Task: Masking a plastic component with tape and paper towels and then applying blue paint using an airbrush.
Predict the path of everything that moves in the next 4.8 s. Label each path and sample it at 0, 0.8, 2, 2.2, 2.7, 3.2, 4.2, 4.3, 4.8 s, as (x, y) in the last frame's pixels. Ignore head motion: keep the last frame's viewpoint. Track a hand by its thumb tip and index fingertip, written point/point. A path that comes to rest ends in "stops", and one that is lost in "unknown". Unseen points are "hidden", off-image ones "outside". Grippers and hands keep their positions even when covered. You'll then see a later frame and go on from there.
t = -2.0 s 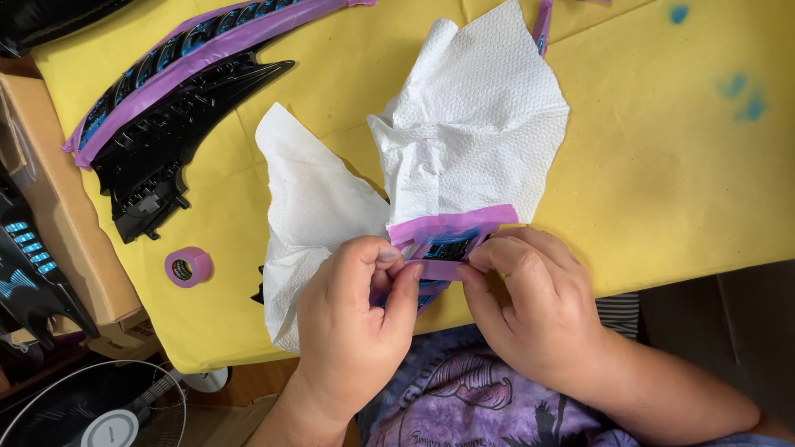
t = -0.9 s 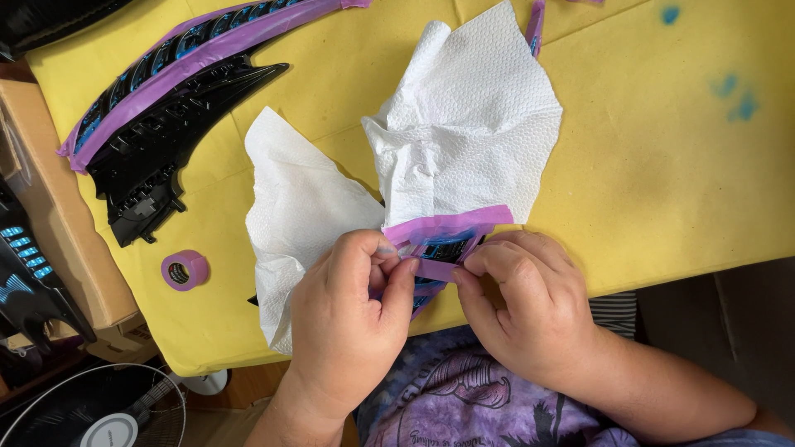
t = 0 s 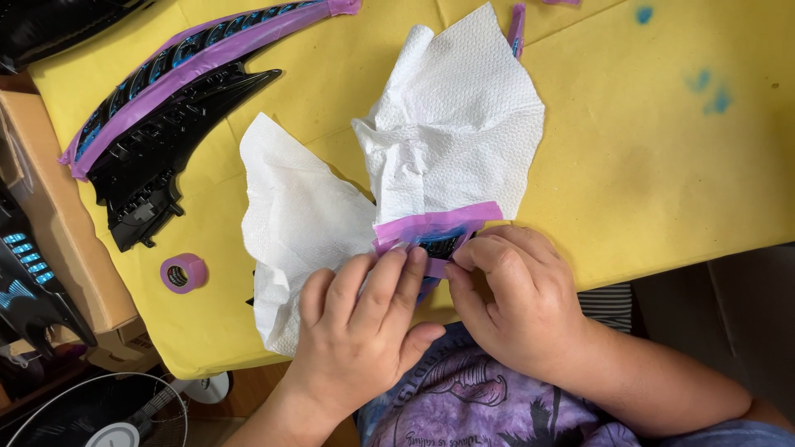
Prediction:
left hand: (443, 333)/(419, 252) (444, 335)/(412, 261) (460, 326)/(418, 255) (461, 323)/(416, 253) (457, 323)/(417, 254) (456, 323)/(418, 254) (462, 328)/(419, 254) stops
right hand: (453, 261)/(467, 260) (457, 259)/(476, 258) (462, 250)/(473, 247) (464, 248)/(471, 250) (466, 247)/(474, 252) (466, 246)/(474, 250) (463, 249)/(484, 258) (465, 248)/(482, 261) (474, 245)/(478, 257)

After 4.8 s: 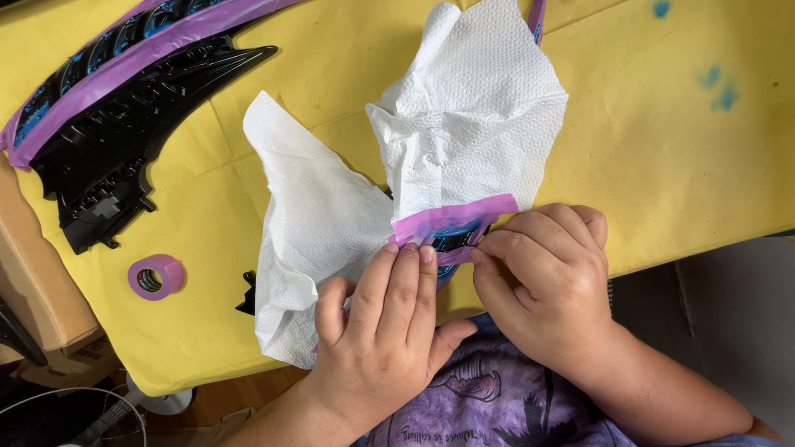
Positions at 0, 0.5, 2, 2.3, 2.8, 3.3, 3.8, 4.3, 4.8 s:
right hand: (479, 243)/(485, 255) (481, 241)/(485, 256) (491, 237)/(495, 264) (489, 229)/(512, 247) (463, 231)/(503, 242) (457, 237)/(502, 241) (462, 232)/(501, 238) (445, 244)/(492, 237) (440, 243)/(492, 239)

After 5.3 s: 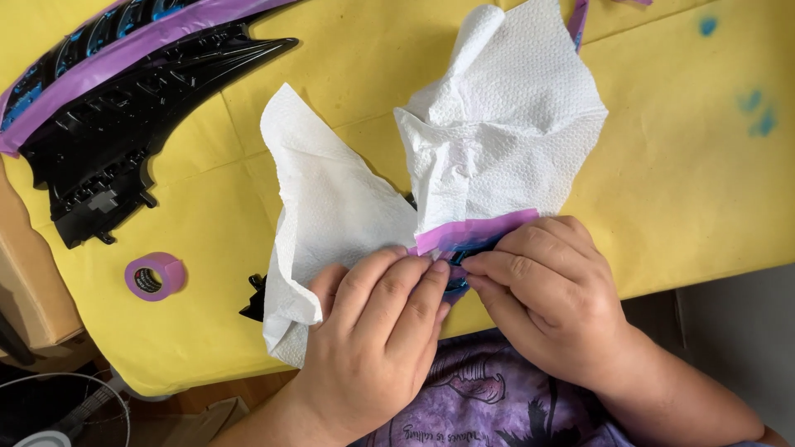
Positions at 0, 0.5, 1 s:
left hand: (447, 301)/(442, 267) (438, 268)/(442, 274) (440, 298)/(428, 295)
right hand: (470, 266)/(472, 268) (467, 263)/(477, 272) (534, 263)/(525, 253)

